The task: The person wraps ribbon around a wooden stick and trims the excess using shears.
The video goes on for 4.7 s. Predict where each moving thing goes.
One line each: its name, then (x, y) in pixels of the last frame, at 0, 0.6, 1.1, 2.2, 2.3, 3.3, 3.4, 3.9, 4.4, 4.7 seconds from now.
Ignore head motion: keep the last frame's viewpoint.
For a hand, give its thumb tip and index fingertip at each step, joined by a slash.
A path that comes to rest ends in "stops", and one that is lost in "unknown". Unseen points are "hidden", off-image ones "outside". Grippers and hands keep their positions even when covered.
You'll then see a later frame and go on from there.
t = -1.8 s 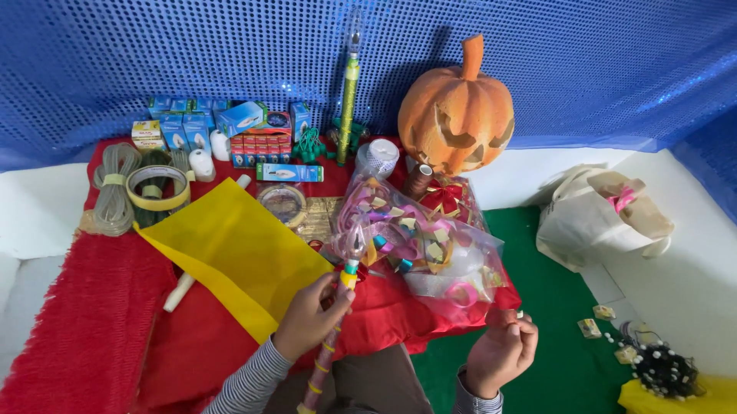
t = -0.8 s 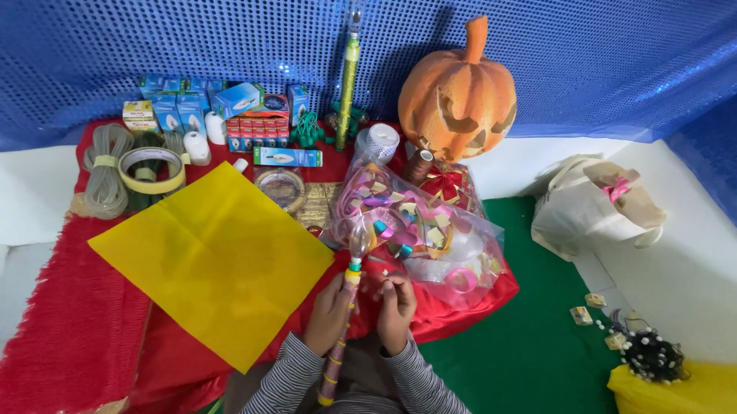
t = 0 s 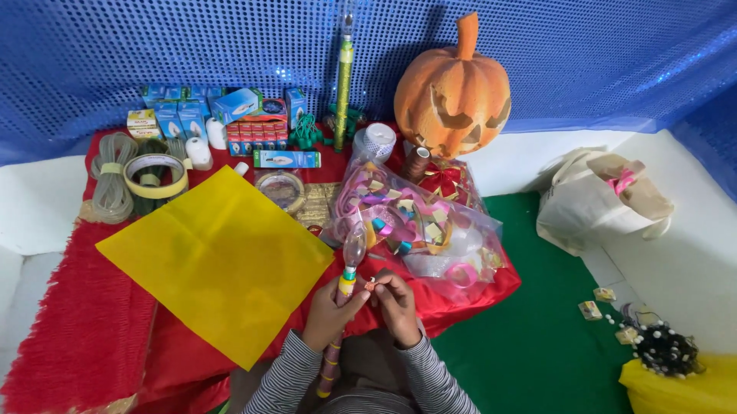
left hand: (366, 292)/(366, 283) (365, 294)/(365, 290) (367, 296)/(358, 303) (368, 296)/(365, 290) (368, 295)/(366, 288) (371, 294)/(364, 291) (371, 294)/(361, 295) (363, 290)/(360, 291) stops
right hand: (378, 285)/(373, 289) (383, 282)/(377, 283) (382, 284)/(379, 286) (376, 284)/(377, 285) (376, 284)/(376, 285) (376, 286)/(371, 284) (374, 287)/(369, 285) (376, 286)/(370, 284) (371, 288)/(369, 268) (368, 288)/(366, 285)

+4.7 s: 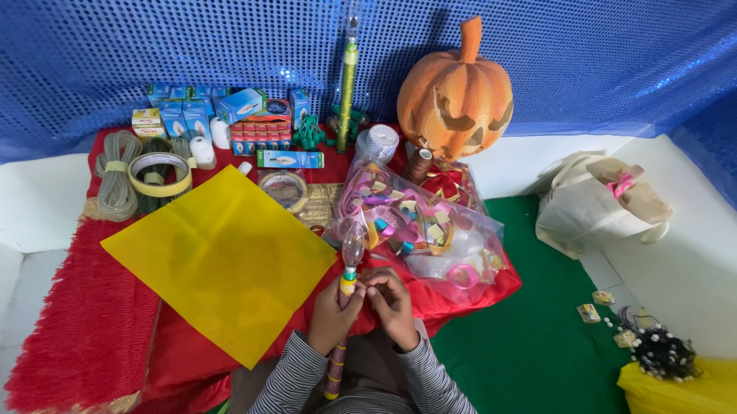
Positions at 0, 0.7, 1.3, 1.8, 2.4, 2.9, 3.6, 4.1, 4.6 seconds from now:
left hand: (363, 291)/(362, 286) (362, 289)/(361, 285) (362, 288)/(360, 285) (349, 294)/(363, 290) (371, 298)/(370, 285) (375, 299)/(369, 294) (369, 291)/(371, 297) (362, 289)/(370, 295) (362, 288)/(370, 294)
right hand: (370, 287)/(367, 285) (374, 288)/(374, 291) (379, 284)/(378, 287) (384, 285)/(380, 288) (381, 285)/(382, 278) stops

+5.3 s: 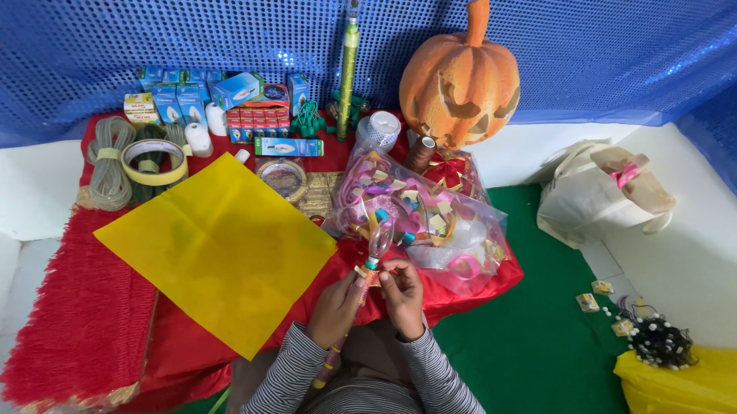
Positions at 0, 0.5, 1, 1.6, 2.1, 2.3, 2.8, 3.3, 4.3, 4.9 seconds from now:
left hand: (361, 279)/(374, 277) (360, 280)/(372, 279) (360, 280)/(371, 282) (361, 280)/(369, 284) (363, 281)/(369, 286) (362, 281)/(368, 288) (363, 281)/(369, 287) (363, 282)/(369, 288) (371, 284)/(377, 284) (365, 278)/(360, 304)
right hand: (383, 273)/(385, 267) (380, 277)/(379, 267) (373, 280)/(377, 266) (375, 276)/(377, 268) (376, 276)/(380, 270) (376, 277)/(379, 270) (378, 274)/(377, 268) (377, 278)/(377, 267) (373, 283)/(370, 275) (371, 290)/(370, 281)

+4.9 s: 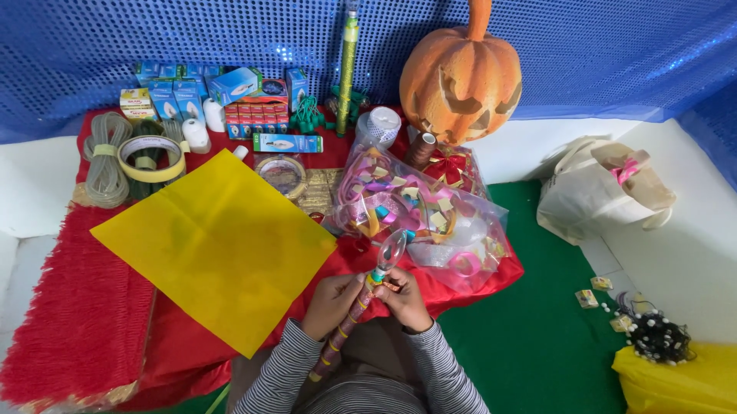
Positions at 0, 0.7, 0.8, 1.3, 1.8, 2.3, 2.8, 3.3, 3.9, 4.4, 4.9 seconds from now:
pink and yellow wrapped stick with bulb tip: (359, 307) (358, 307) (358, 307) (372, 295) (360, 290) (360, 292) (353, 293) stops
orange glitter ribbon piece: (378, 285) (379, 285) (379, 285) (388, 267) (381, 266) (381, 264) (375, 261) stops
left hand: (364, 276)/(359, 301) (365, 278)/(355, 305) (364, 276)/(356, 303) (383, 306)/(371, 279) (366, 286)/(368, 269) (365, 287)/(368, 272) (353, 282)/(363, 255) (360, 280)/(360, 254) (367, 283)/(358, 262) (365, 278)/(365, 264) (356, 270)/(363, 253)
right hand: (370, 287)/(369, 278) (372, 288)/(368, 277) (370, 287)/(370, 277) (391, 269)/(387, 261) (395, 268)/(390, 259) (402, 264)/(399, 258) (389, 261)/(388, 256) stops

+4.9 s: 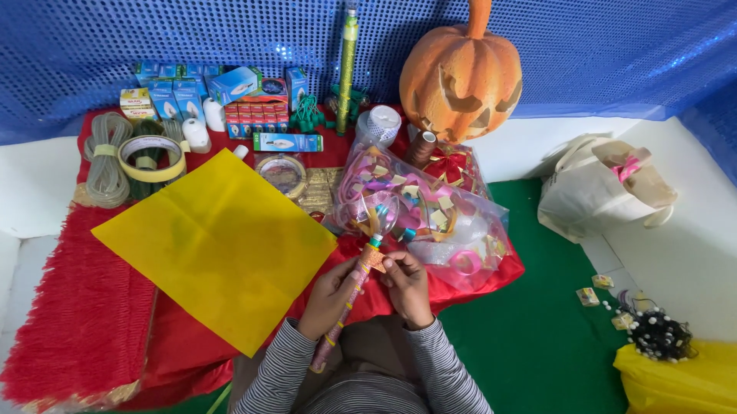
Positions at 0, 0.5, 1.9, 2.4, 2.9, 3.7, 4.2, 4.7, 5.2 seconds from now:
left hand: (357, 269)/(364, 252) (356, 273)/(360, 250) (373, 288)/(357, 265) (369, 282)/(358, 251) (367, 280)/(353, 250) stops

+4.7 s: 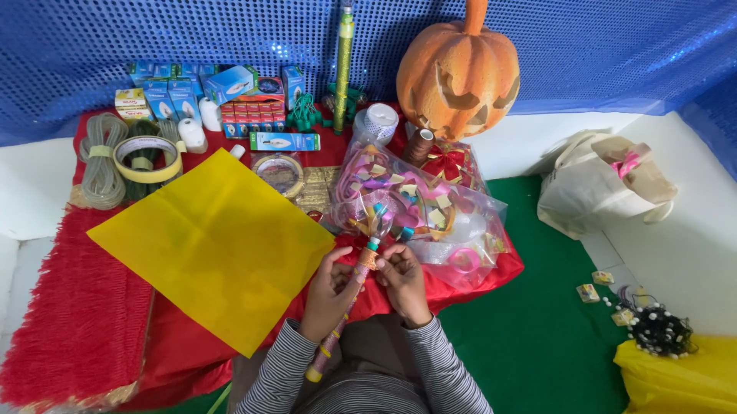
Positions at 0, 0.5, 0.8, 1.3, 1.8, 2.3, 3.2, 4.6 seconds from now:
left hand: (360, 277)/(347, 246) (359, 277)/(351, 250) (357, 278)/(350, 249) (357, 276)/(358, 251) (351, 275)/(356, 250) (351, 274)/(357, 249) (350, 274)/(357, 252) (362, 270)/(357, 258)

